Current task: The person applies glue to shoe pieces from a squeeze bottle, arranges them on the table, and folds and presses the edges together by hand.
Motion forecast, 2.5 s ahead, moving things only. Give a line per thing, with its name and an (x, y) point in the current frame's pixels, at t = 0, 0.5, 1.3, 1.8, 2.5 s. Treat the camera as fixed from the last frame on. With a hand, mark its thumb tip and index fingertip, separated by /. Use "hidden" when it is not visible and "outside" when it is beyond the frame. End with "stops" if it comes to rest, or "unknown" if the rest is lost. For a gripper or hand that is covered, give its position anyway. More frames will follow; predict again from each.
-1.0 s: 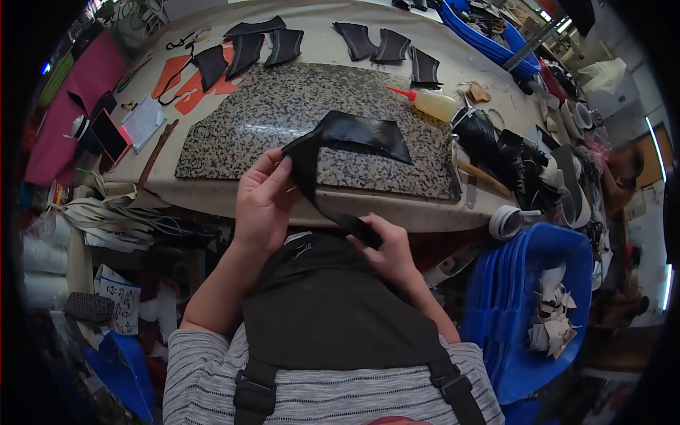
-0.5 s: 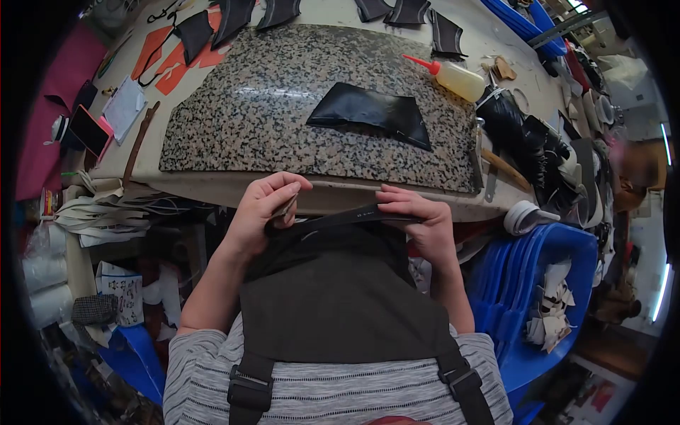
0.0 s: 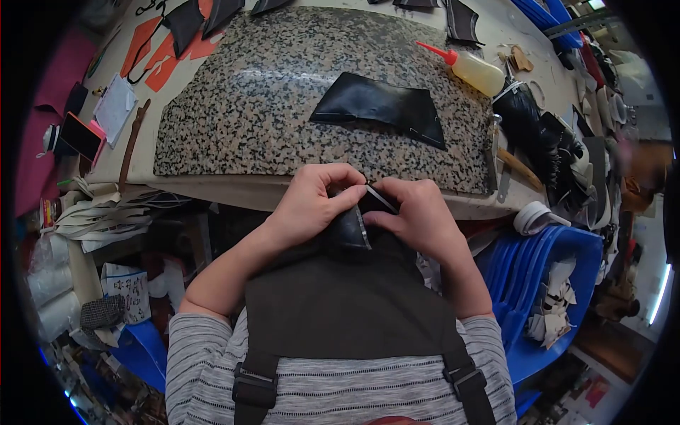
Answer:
long black leather strip: (350, 226) (358, 227) (345, 211) (296, 180) (326, 189)
wide glossy black leather panel: (379, 107) (379, 107) (379, 107) (360, 99) (416, 144)
left hand: (361, 191)/(363, 191) (362, 193)/(365, 190) (343, 179)/(342, 179) (271, 178)/(279, 173) (329, 173)/(339, 166)
right hand: (370, 218)/(375, 196) (377, 194)/(380, 185) (353, 230)/(369, 203) (358, 89)/(365, 62) (434, 146)/(421, 113)

